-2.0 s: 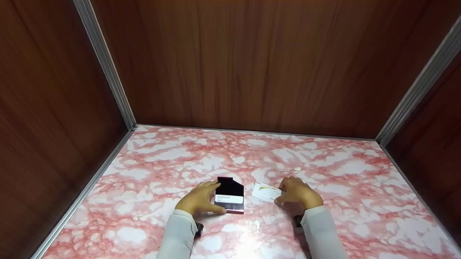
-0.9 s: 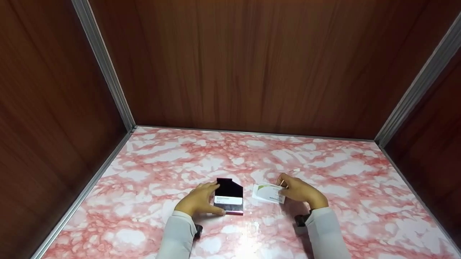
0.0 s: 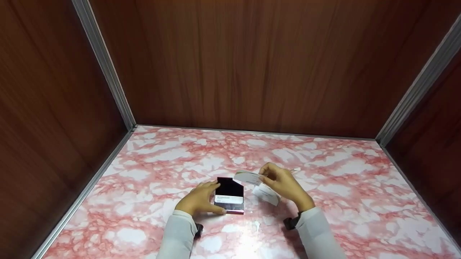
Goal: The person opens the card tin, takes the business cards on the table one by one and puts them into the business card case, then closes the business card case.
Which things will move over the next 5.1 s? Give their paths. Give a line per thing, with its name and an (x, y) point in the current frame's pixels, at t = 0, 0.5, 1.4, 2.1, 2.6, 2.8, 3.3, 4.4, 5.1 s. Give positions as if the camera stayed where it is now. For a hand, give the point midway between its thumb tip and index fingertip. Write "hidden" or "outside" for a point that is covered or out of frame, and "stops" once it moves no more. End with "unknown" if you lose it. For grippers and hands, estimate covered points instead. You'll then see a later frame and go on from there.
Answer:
business card with green-gold curve: (249, 178) (234, 186) (230, 193) (229, 196) (229, 197) stops
right hand: (263, 175) (250, 181) (245, 186) (243, 187) (242, 192) (241, 195) (240, 199) (274, 193) (277, 195)

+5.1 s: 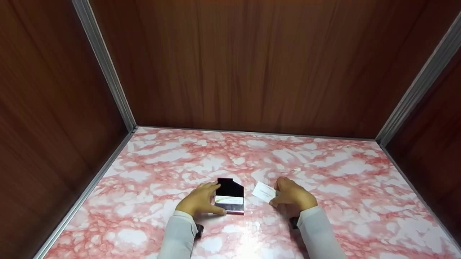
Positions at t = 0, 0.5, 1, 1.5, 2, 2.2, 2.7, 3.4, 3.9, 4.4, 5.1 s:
plain white business card: (264, 192) (264, 193) (260, 192) (252, 186) (240, 184) (236, 187) (230, 194) (229, 197) stops
right hand: (277, 196) (277, 188) (273, 185) (266, 182) (255, 181) (250, 183) (245, 187) (242, 189) (242, 193) (242, 199) (243, 204)

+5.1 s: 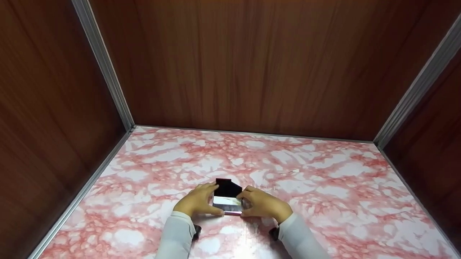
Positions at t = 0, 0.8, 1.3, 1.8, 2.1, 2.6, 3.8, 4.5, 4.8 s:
left hand: (225, 196) (225, 183) (224, 179) (226, 180) (227, 178) (227, 178) (227, 204) stops

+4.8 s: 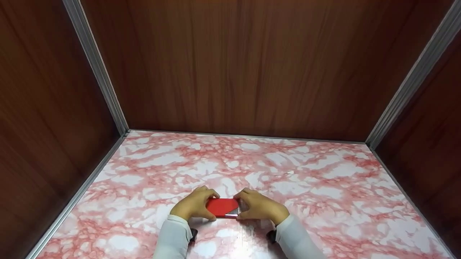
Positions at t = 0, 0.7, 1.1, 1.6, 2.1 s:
red business card case: (223, 208) (222, 208) (228, 208) (238, 208) (247, 209)
left hand: (222, 207) (221, 207) (226, 206) (237, 207) (246, 207)
right hand: (239, 206) (236, 206) (243, 208) (254, 209) (263, 210)

